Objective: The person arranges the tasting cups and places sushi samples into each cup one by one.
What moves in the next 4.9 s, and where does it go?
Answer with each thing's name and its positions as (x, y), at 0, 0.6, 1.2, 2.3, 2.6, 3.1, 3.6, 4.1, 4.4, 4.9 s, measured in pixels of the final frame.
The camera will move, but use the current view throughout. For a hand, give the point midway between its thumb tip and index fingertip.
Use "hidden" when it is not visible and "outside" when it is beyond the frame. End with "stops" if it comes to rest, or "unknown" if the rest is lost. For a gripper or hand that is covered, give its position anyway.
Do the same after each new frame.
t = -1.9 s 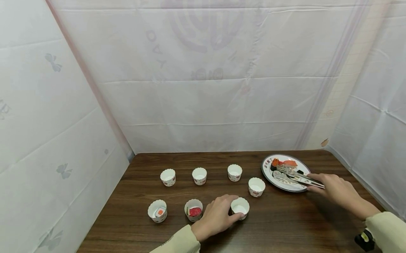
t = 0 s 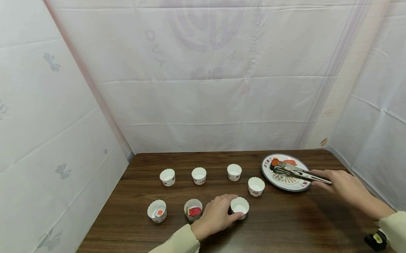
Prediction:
metal serving tongs: (303, 174) (298, 180) (285, 189) (269, 201) (269, 201) (269, 203) (269, 201) (270, 197) (273, 193) hidden
white sushi roll with pink and green center: (278, 171) (271, 175) (258, 186) (241, 202) (240, 202) (240, 207) stops
left hand: (236, 207) (236, 207) (236, 207) (237, 207) (237, 207) (237, 206) (237, 206) (235, 202) (232, 197) unknown
right hand: (306, 178) (303, 183) (292, 194) (273, 205) (273, 205) (273, 207) (273, 206) (275, 202) (278, 198) unknown

